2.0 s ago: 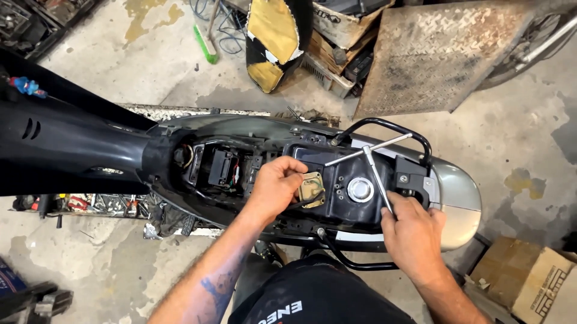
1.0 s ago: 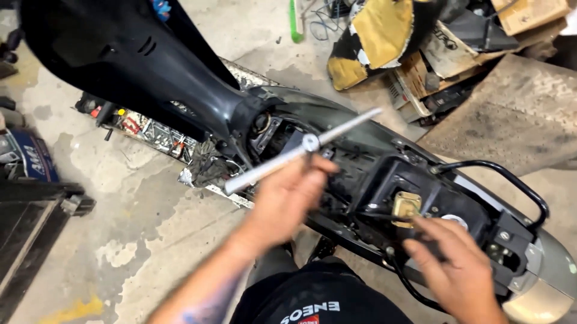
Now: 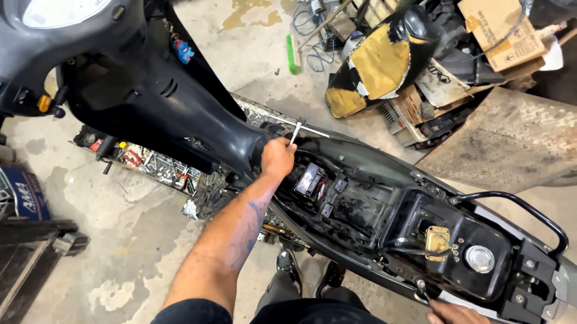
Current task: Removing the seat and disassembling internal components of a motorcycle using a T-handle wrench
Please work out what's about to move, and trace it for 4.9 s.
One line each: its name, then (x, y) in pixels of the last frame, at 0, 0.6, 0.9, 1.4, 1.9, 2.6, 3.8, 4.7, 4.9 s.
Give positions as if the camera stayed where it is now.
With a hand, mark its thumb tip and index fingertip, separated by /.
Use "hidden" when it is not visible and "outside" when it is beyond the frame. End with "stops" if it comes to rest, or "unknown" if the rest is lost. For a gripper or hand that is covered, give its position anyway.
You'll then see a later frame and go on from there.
silver T-handle wrench: (291, 142) (289, 144) (282, 158) stops
brass fuel level sender with float arm: (437, 242) (437, 242) (437, 242) (442, 243) (443, 238) (453, 242) (434, 261) (431, 259) (428, 255)
left hand: (295, 146)/(292, 145) (300, 153)/(289, 145) (318, 190)/(312, 173) (335, 266)/(336, 245) (327, 272)/(327, 255) (317, 268)/(316, 253) (320, 262)/(317, 252) (397, 226)/(398, 231) (409, 228)/(403, 235)
right hand: (430, 316)/(430, 301) (438, 313)/(440, 299) (446, 286)/(477, 251) (437, 266)/(437, 223) (431, 260)/(439, 220) (441, 263)/(445, 224) (422, 283)/(433, 242) (423, 280)/(434, 241) (423, 278)/(433, 241)

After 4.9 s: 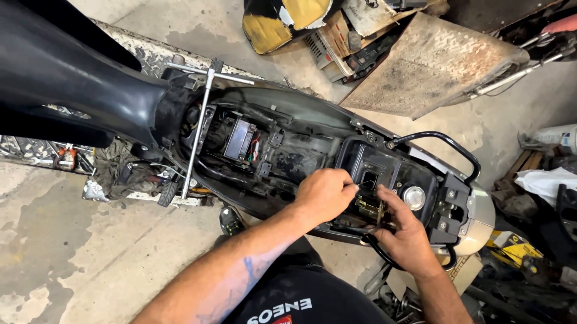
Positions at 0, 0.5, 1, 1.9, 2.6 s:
brass fuel level sender with float arm: (376, 210) (380, 211) (368, 220) (356, 207) (363, 210)
left hand: (358, 187)/(351, 193) (367, 180)/(356, 184) (369, 194)/(356, 200) (365, 187)/(361, 189) (344, 202)/(334, 186)
right hand: (371, 230)/(379, 194) (368, 231)/(382, 193) (357, 232)/(377, 211) (346, 222)/(354, 204) (360, 224)/(360, 221)

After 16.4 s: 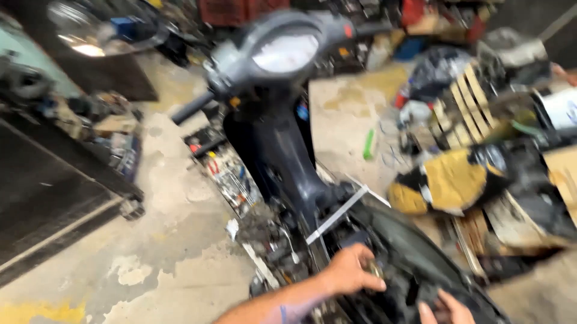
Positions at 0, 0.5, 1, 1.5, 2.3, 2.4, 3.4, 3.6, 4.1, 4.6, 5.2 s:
brass fuel level sender with float arm: (374, 269) (380, 270) (385, 274) (386, 276) (387, 281) (387, 280) (387, 293) (386, 293) (386, 293) (390, 295) (402, 303)
left hand: (383, 286)/(372, 262) (385, 288)/(375, 257) (385, 293)/(379, 260) (385, 297)/(381, 263) (379, 298)/(383, 268) (377, 296)/(384, 269) (377, 307)/(405, 281) (378, 308)/(402, 282) (381, 308)/(400, 281) (384, 310)/(408, 285) (397, 307)/(408, 288)
right hand: (422, 305)/(442, 289) (417, 317)/(437, 297) (414, 316)/(433, 294) (411, 313)/(431, 293) (407, 311)/(420, 293) (406, 311)/(418, 294) (405, 310)/(405, 299) (401, 308)/(407, 301) (403, 302)/(409, 301) (405, 306)/(416, 311) (415, 309)/(420, 318)

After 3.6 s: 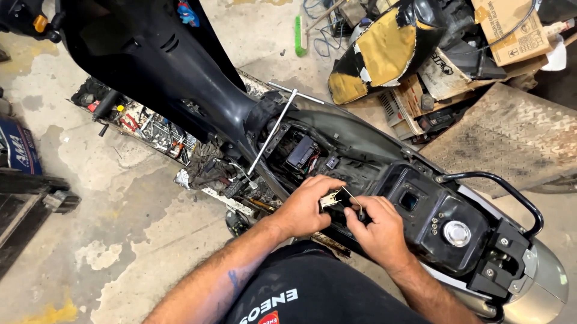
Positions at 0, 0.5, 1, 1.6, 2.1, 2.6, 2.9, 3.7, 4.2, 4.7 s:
brass fuel level sender with float arm: (331, 199) (331, 199) (335, 199) (348, 203) (336, 209) (334, 212) (334, 215) (336, 220) (353, 197) (347, 192)
left hand: (327, 215)/(344, 183) (330, 214)/(342, 182) (332, 215)/(351, 183) (343, 208)/(351, 186) (350, 197)/(358, 193) (351, 197)/(360, 198) (355, 203)/(364, 206) (360, 210)/(368, 210) (360, 202)/(367, 166) (344, 211)/(345, 172)
right hand: (347, 208)/(351, 199) (347, 202)/(353, 198) (350, 205)/(361, 205) (360, 204)/(365, 210) (358, 204)/(363, 207) (356, 209)/(363, 215) (357, 217)/(364, 222) (364, 227)/(372, 232) (376, 197)/(380, 206) (366, 207)/(380, 201)

